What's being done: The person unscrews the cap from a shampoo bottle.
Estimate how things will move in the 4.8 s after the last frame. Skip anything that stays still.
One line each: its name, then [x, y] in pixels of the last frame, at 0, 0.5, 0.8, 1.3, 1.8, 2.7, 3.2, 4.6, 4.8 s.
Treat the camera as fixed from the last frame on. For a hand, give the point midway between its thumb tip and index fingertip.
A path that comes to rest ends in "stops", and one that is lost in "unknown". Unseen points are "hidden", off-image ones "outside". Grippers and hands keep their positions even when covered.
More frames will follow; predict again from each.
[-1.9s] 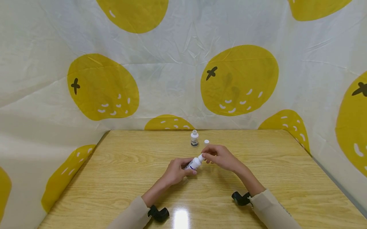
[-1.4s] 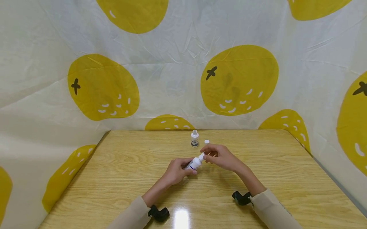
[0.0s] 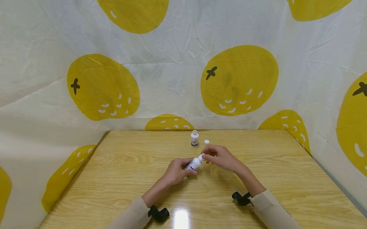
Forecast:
small white shampoo bottle: [194, 165] [194, 165] [194, 165] [194, 165] [194, 165] [194, 165] [194, 165] [189, 161] [186, 158]

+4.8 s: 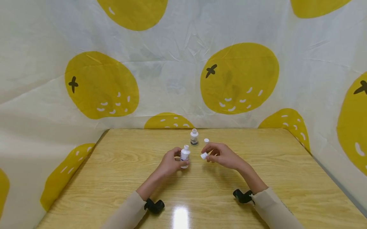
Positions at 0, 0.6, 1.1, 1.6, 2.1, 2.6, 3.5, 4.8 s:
small white shampoo bottle: [185, 156] [178, 149] [165, 140] stops
white bottle cap: [204, 156] [204, 157] [203, 159] [203, 158] [202, 158] [200, 156] [183, 146] [177, 141]
left hand: [192, 158] [184, 149] [171, 141] [169, 139] stops
right hand: [208, 157] [207, 158] [206, 160] [206, 159] [204, 159] [204, 157] [184, 146] [181, 142]

